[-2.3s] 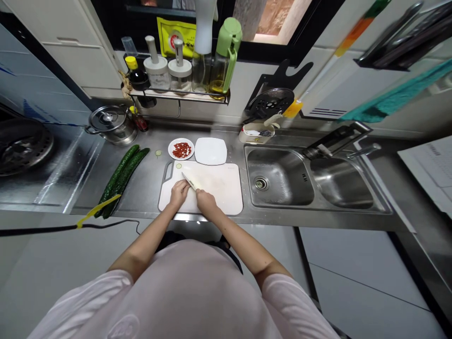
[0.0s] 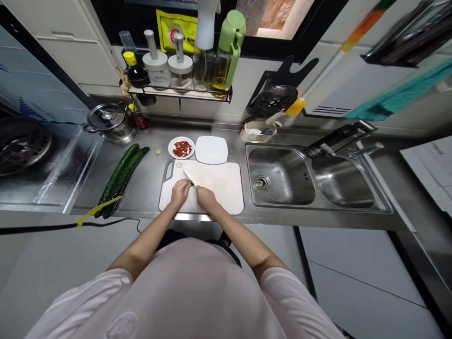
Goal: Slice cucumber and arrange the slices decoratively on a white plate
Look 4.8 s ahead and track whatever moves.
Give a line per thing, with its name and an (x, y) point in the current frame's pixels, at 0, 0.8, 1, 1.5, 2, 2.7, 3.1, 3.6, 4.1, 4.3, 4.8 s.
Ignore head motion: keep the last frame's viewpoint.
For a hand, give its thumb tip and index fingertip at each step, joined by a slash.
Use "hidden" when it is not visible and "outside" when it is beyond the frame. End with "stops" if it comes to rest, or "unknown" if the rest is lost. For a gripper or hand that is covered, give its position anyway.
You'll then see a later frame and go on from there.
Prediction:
kitchen knife with black handle: (193, 183) (192, 181) (197, 189) (201, 190) (210, 191) (208, 190) (210, 189) (212, 188) (203, 181) (198, 184) (196, 187)
thin cucumber slice: hidden hidden hidden hidden (204, 184) (194, 176) (158, 154) stops
left hand: (189, 185)/(192, 186) (189, 185)/(192, 185) (189, 185)/(192, 184) (189, 185)/(191, 183) (175, 176)/(176, 173) (193, 176)/(191, 175) (158, 157)/(158, 155) (156, 153)/(156, 152) (183, 182)/(184, 181) (188, 186)/(190, 184) (190, 186)/(192, 185)
right hand: (201, 193)/(197, 191) (199, 190)/(195, 188) (205, 200)/(201, 197) (212, 200)/(208, 198) (219, 193)/(213, 184) (216, 190)/(211, 184) (220, 192)/(214, 185) (222, 192)/(218, 185) (208, 190)/(207, 190) (204, 193)/(204, 194) (203, 197)/(202, 195)

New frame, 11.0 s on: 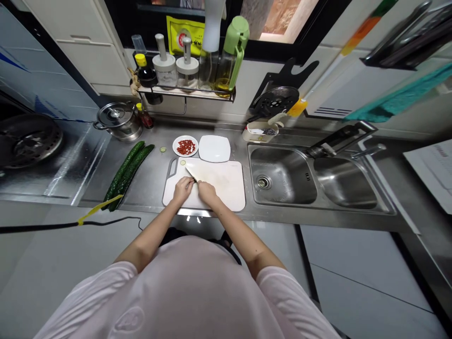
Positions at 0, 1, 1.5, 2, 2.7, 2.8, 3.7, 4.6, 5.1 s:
kitchen knife with black handle: (194, 179) (196, 180) (204, 187) (212, 186) (213, 189) (213, 190) (219, 190) (220, 190) (223, 191)
thin cucumber slice: hidden hidden hidden (207, 182) (204, 183) (204, 184) (184, 163) stops
left hand: (192, 182)/(195, 182) (193, 182)/(194, 180) (190, 181)/(191, 177) (182, 172)/(182, 169) (205, 184)/(205, 182) (205, 183)/(204, 182) (184, 162)/(185, 162) stops
right hand: (203, 187)/(199, 186) (204, 189)/(201, 188) (212, 196)/(209, 195) (221, 191)/(217, 185) (219, 189)/(214, 183) (219, 190)/(214, 183) (228, 194)/(224, 187) stops

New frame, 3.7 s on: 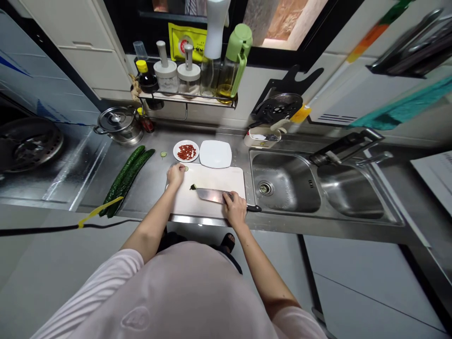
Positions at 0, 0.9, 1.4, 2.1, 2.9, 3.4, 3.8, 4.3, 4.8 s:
kitchen knife with black handle: (219, 197) (220, 198) (223, 198) (221, 194) (216, 190) (219, 188) (225, 188) stops
dark green cucumber end piece: (193, 187) (193, 187) (193, 187) (192, 188) (192, 192) (173, 173) (163, 156) stops
left hand: (184, 168)/(185, 168) (186, 169)/(184, 169) (185, 170)/(183, 167) (194, 191)/(194, 186) (193, 195)/(193, 191) (177, 175)/(173, 171) (165, 158)/(160, 153) (166, 157)/(160, 151) (125, 169)/(119, 166)

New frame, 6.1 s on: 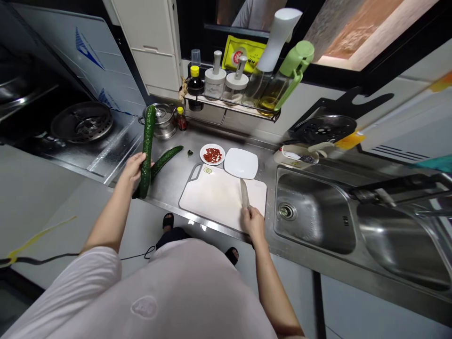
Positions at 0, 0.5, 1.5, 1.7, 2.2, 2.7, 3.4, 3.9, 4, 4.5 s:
kitchen knife with black handle: (245, 198) (247, 198) (231, 198) (228, 195) (227, 191) (225, 191) (222, 193) (222, 197) stops
long whole cucumber: (147, 153) (174, 170) (181, 190) (184, 193) (187, 192) stops
left hand: (148, 153)/(147, 156) (181, 173)/(176, 174) (190, 189)/(187, 191) (190, 191)/(189, 192) (189, 192)/(189, 196) (219, 194)/(221, 191) stops
right hand: (246, 209)/(244, 208) (247, 210)/(245, 209) (232, 208)/(230, 208) (230, 207)/(228, 208) (229, 201)/(226, 201) (227, 202)/(226, 202) (225, 207)/(224, 202) (225, 215)/(222, 210) stops

